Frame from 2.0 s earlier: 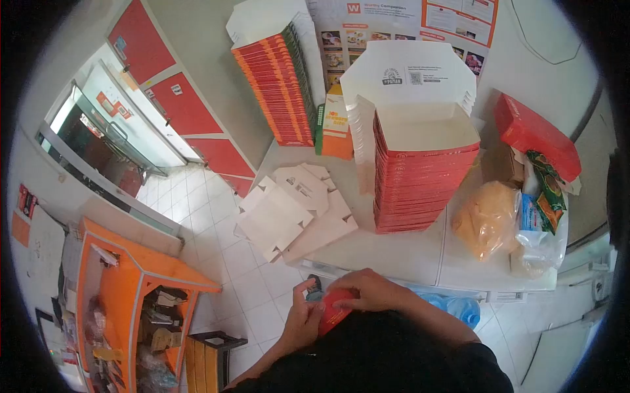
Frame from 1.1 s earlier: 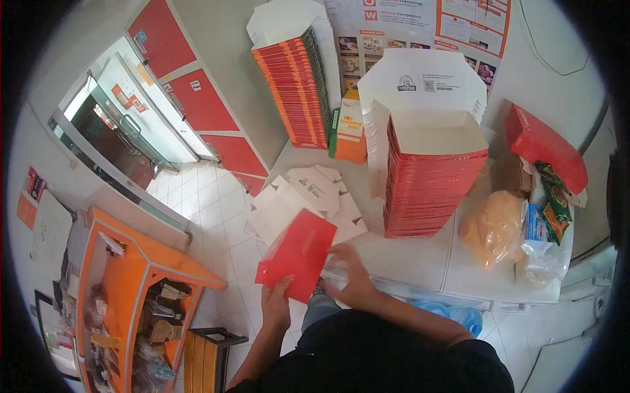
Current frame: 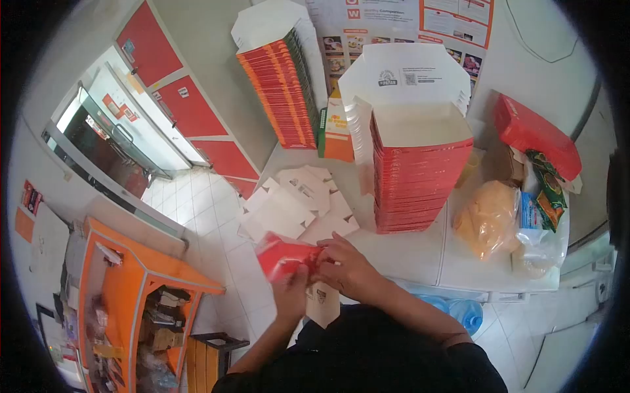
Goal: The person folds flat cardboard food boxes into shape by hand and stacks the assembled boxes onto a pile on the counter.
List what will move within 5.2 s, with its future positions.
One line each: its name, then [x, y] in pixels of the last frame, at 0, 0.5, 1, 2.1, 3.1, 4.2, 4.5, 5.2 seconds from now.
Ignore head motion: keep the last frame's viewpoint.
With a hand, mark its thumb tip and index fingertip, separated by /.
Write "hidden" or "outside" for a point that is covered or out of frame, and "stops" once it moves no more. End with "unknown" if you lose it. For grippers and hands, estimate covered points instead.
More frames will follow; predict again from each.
red and white cardboard food box: [296, 266] [338, 288] [331, 299] [420, 82] [415, 110] stops
red and white cardboard food box: [281, 210] [281, 210] [281, 210] [281, 210] [281, 210] [280, 210] [282, 218] [294, 221]
left hand: [298, 265]/[306, 262] [322, 297]/[320, 283] [329, 306]/[311, 282] [378, 128]/[373, 112] [389, 130]/[385, 134] [294, 235]/[292, 228] [284, 224]/[281, 223] [278, 206]/[282, 202]
right hand: [319, 282]/[320, 275] [343, 277]/[346, 262] [339, 289]/[343, 288] [448, 108]/[458, 98] [459, 109]/[457, 97] [442, 107]/[460, 97] [338, 312]/[340, 299] [391, 392]/[347, 385]

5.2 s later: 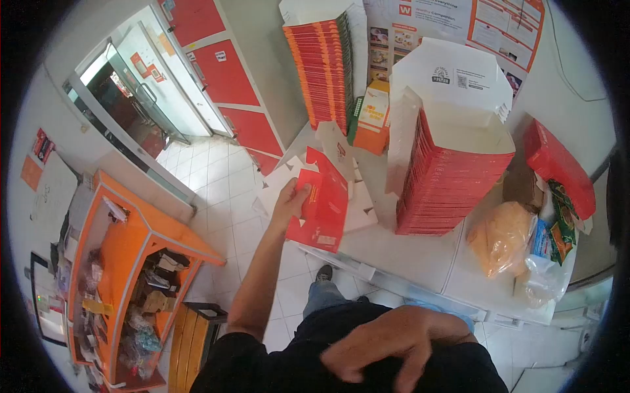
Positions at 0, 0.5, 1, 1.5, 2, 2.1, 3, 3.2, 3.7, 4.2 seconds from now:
red and white cardboard food box: [320, 202] [320, 255] [309, 237] [346, 294] [321, 241] [318, 242] [316, 254] [337, 287] [331, 298] [458, 294]
left hand: [306, 185]/[310, 182] [323, 257]/[331, 250] [323, 258]/[325, 246] [336, 294]/[325, 269] [292, 270]/[282, 251] [296, 273]/[289, 256] [335, 270]/[336, 269] [334, 303]/[335, 290] [330, 306]/[318, 279] [382, 366]/[399, 316]
right hand: [409, 392]/[361, 381] [330, 278]/[335, 247] [338, 281]/[337, 243] [350, 287]/[351, 269] [365, 248]/[364, 232] [363, 238]/[368, 227] [332, 279]/[334, 257] [344, 277]/[344, 254] [338, 310]/[339, 299] [435, 225]/[431, 207]

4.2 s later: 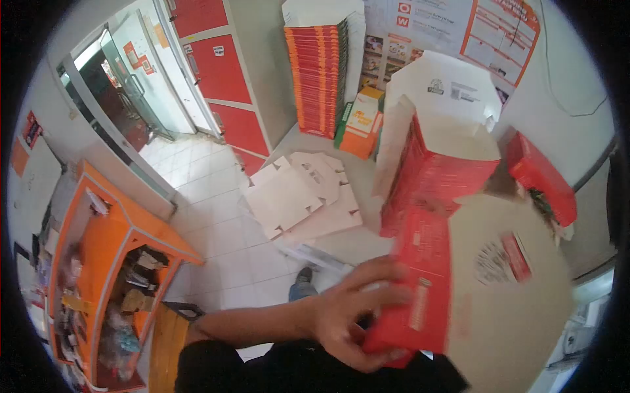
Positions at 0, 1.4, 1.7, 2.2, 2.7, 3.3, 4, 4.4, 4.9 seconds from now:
red and white cardboard food box: [453, 283] [450, 126] stops
red and white cardboard food box: [286, 193] [286, 193] [288, 190] [299, 195] [301, 227] [304, 255] [308, 279] [286, 229] [302, 225]
left hand: [386, 355]/[404, 301] [396, 146]/[393, 121] [311, 222]/[307, 206] [288, 183]/[283, 183] [301, 232]/[307, 226] [295, 265]/[296, 251] [296, 288]/[276, 251] [264, 259]/[264, 247] [279, 238]/[281, 224]
right hand: [427, 222]/[422, 206] [483, 135]/[486, 127] [475, 128]/[481, 125] [346, 270]/[345, 232] [314, 248]/[312, 225] [333, 263]/[330, 230] [321, 294]/[317, 262] [326, 252]/[337, 221] [317, 266]/[325, 255]

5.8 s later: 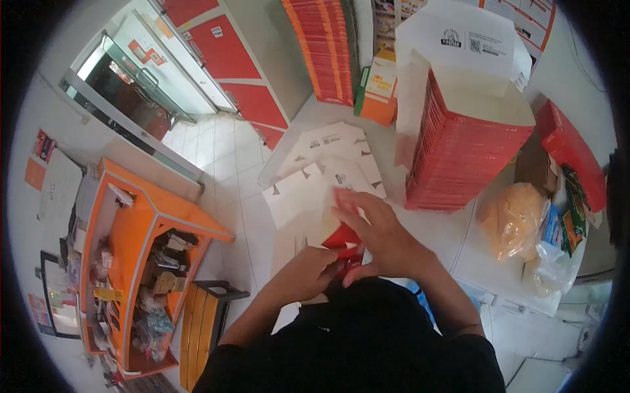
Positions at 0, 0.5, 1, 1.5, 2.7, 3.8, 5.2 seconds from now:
red and white cardboard food box: [337, 246] [348, 269] [337, 288] [332, 254] [480, 74] [473, 83] [481, 92]
red and white cardboard food box: [308, 196] [308, 196] [308, 196] [308, 196] [308, 196] [312, 191] [316, 234]
left hand: [340, 261]/[337, 257] [338, 273]/[328, 242] [340, 279]/[337, 244] [361, 273]/[340, 247] [448, 134]/[438, 102] [322, 232]/[325, 220] [315, 244]/[318, 232]
right hand: [348, 249]/[344, 224] [371, 250]/[377, 245] [346, 283]/[352, 275] [356, 249]/[344, 244] [518, 95]/[513, 75] [503, 84]/[510, 79] [345, 253]/[344, 214]

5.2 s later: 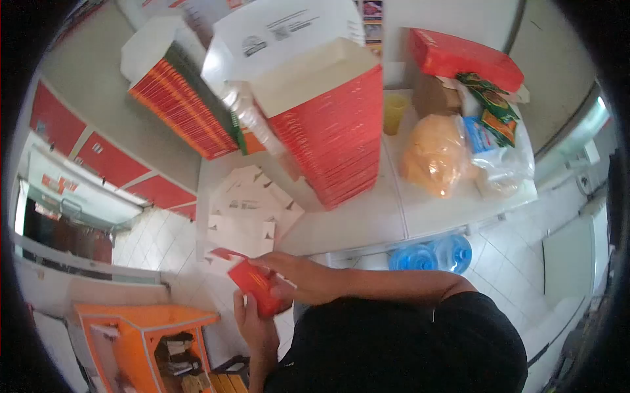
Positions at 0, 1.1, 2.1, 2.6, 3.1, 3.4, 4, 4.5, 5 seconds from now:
red and white cardboard food box: [253, 284] [239, 269] [265, 275] [234, 282] [140, 224] [267, 23] [285, 53] [286, 63] [275, 67]
left hand: [251, 296]/[250, 284] [217, 305]/[218, 294] [253, 299]/[251, 288] [224, 291]/[185, 271] [211, 311]/[132, 297] [231, 110]/[211, 88] [257, 108]/[247, 84] [252, 114]/[255, 94] [272, 258]/[257, 242]
right hand: [273, 291]/[252, 261] [261, 294]/[254, 269] [248, 275]/[237, 250] [234, 280]/[250, 277] [158, 177]/[185, 120] [316, 44]/[327, 19] [353, 50]/[346, 29] [340, 52]/[347, 45] [347, 16]/[357, 14]

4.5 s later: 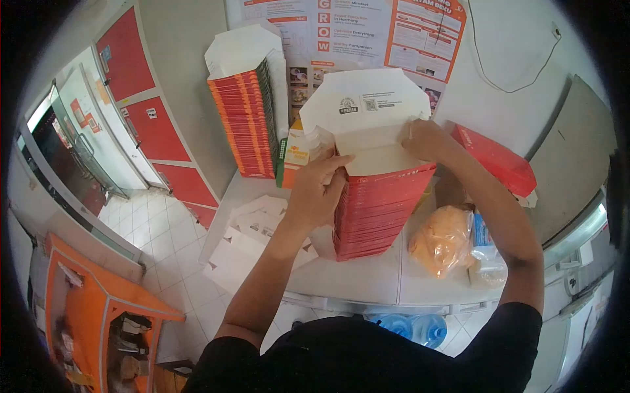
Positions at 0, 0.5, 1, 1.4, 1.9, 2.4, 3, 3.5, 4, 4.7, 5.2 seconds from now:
red and white cardboard food box: [242, 251] [247, 259] [248, 247] [240, 261] [237, 274] [265, 310] [265, 300] [267, 314] [246, 268] [233, 276] [225, 276]
left hand: [340, 171]/[347, 157] [278, 286]/[269, 268] [236, 251]/[246, 253] [231, 271]/[236, 266] [238, 286]/[240, 275] [242, 316]/[236, 303] [232, 307]/[214, 286] [234, 311]/[218, 287] [206, 288]/[214, 284] [208, 279]/[213, 276] [226, 289]/[229, 280]
right hand: [409, 144]/[414, 138] [430, 127]/[436, 126] [257, 303]/[245, 273] [241, 295]/[232, 265] [245, 286]/[236, 264] [258, 328]/[240, 308] [251, 305]/[248, 289] [248, 328]/[241, 305] [245, 286]/[248, 267] [239, 266]/[242, 270] [235, 296]/[228, 280]

